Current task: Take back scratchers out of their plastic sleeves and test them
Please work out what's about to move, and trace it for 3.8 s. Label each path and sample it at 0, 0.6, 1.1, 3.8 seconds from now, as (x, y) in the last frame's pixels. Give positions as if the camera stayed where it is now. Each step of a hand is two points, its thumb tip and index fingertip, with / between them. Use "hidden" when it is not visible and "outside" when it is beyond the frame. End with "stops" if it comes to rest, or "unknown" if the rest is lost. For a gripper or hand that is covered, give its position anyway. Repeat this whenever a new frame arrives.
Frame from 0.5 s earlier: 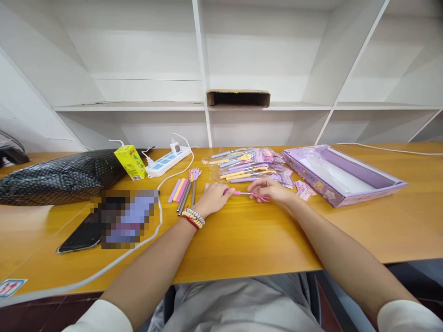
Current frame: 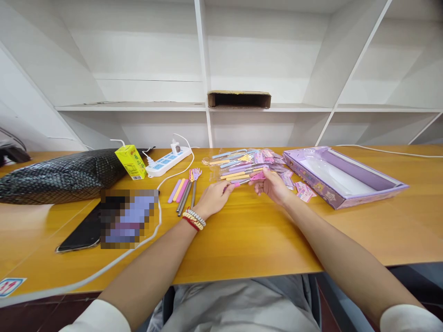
pink telescopic back scratcher: (248, 180) (248, 184) (247, 181) (269, 164)
pink handle grip: (235, 184) (237, 190) (236, 187) (173, 169)
left hand: (235, 186)/(234, 190) (244, 192)/(243, 194) (241, 190)/(236, 192) (162, 162)/(165, 169)
right hand: (264, 169)/(252, 176) (262, 168)/(255, 181) (263, 166)/(258, 182) (389, 155)/(369, 156)

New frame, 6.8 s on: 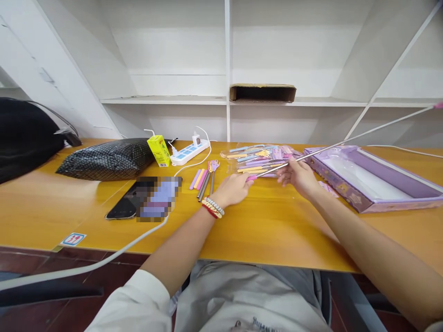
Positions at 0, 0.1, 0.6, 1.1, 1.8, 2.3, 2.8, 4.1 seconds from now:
pink telescopic back scratcher: (343, 142) (343, 129) (338, 118) (333, 106) (314, 116) (311, 116) (309, 112) (371, 105)
pink handle grip: (249, 179) (253, 180) (263, 180) (265, 180) (265, 194) (267, 196) (264, 197) (273, 185)
left hand: (251, 181)/(250, 182) (256, 180)/(255, 182) (263, 187)/(263, 180) (265, 183)/(265, 185) unknown
right hand: (289, 157)/(285, 166) (275, 158)/(274, 165) (280, 156)/(277, 167) (283, 160)/(273, 165) (290, 155)/(281, 166) (290, 155)/(282, 167) (288, 156)/(279, 168) (307, 154)/(294, 172)

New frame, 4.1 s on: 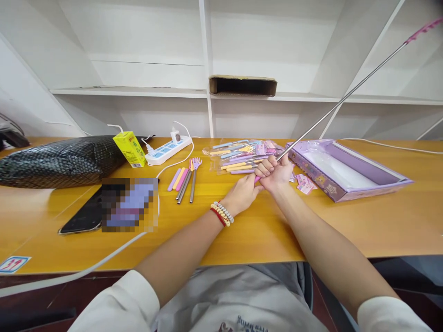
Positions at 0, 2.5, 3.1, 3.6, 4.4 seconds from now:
pink telescopic back scratcher: (346, 98) (315, 98) (306, 124) (288, 151) (270, 162)
pink handle grip: (255, 182) hidden (169, 177) stops
left hand: (262, 187)/(258, 182) (181, 166)/(172, 170) (238, 166)/(236, 170) (222, 172)/(220, 176) (240, 172)/(228, 171)
right hand: (288, 149)/(277, 167) (291, 143)/(281, 162) (273, 148)/(268, 165) (333, 138)/(325, 140) (321, 141)/(302, 144)

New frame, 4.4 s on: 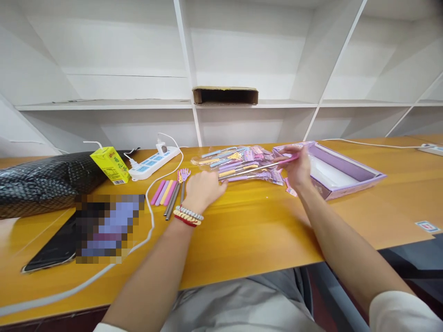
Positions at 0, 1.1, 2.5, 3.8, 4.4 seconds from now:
pink telescopic back scratcher: (258, 170) (186, 189) (179, 190) stops
left hand: (229, 181)/(218, 182) (195, 186)/(189, 186) (231, 190)/(224, 177) (230, 190)/(224, 178) (212, 171)/(220, 179)
right hand: (302, 146)/(286, 150) (250, 181)/(247, 173) (264, 172)/(261, 167) (244, 153)/(239, 151) (258, 172)/(249, 171)

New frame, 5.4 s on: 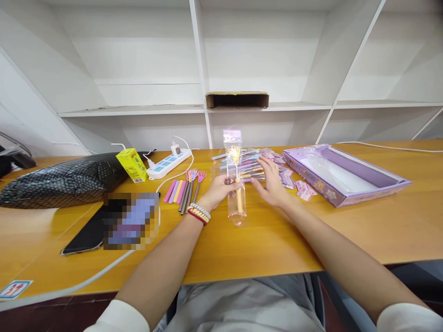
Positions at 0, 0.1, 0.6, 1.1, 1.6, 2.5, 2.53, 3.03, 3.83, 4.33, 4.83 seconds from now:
yellow telescopic back scratcher: (237, 180) (233, 175) (221, 167) (220, 172) (224, 175) (252, 169) (253, 164) (272, 159) (262, 174) (244, 173) (245, 175)
clear plastic sleeve: (235, 177) (230, 171) (214, 163) (213, 172) (215, 175) (212, 170) (212, 171) (228, 198) (223, 204) stops
left hand: (243, 187)/(241, 183) (239, 181)/(236, 179) (229, 170)/(226, 168) (230, 171)/(224, 170) (217, 164)/(215, 167) (195, 162)/(196, 165) (195, 162)/(196, 164) (236, 188)/(231, 191) (248, 191)/(249, 187) (219, 177)/(223, 174) (226, 181)/(226, 179)
right hand: (254, 180)/(255, 161) (250, 185)/(247, 175) (249, 191)/(250, 188) (251, 185)/(249, 180) (253, 187)/(254, 189) (267, 179)/(269, 183) (269, 176)/(270, 179) (265, 172)/(266, 171) (262, 167)/(257, 176) (269, 164)/(269, 171) (263, 169)/(262, 174)

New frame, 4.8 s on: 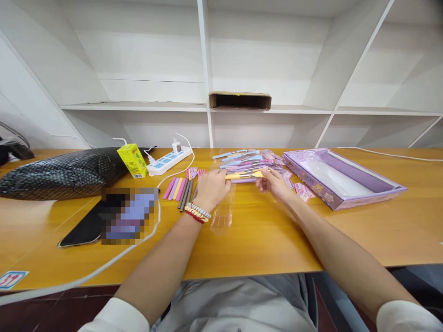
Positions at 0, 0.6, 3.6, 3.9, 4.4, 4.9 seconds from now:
yellow telescopic back scratcher: (244, 174) (252, 173) (322, 154) (331, 131) (317, 130) (338, 129)
left hand: (226, 179)/(226, 178) (234, 179)/(233, 178) (208, 166)/(206, 179) (224, 169)/(222, 180) (239, 181)/(239, 181) (247, 187)/(245, 174)

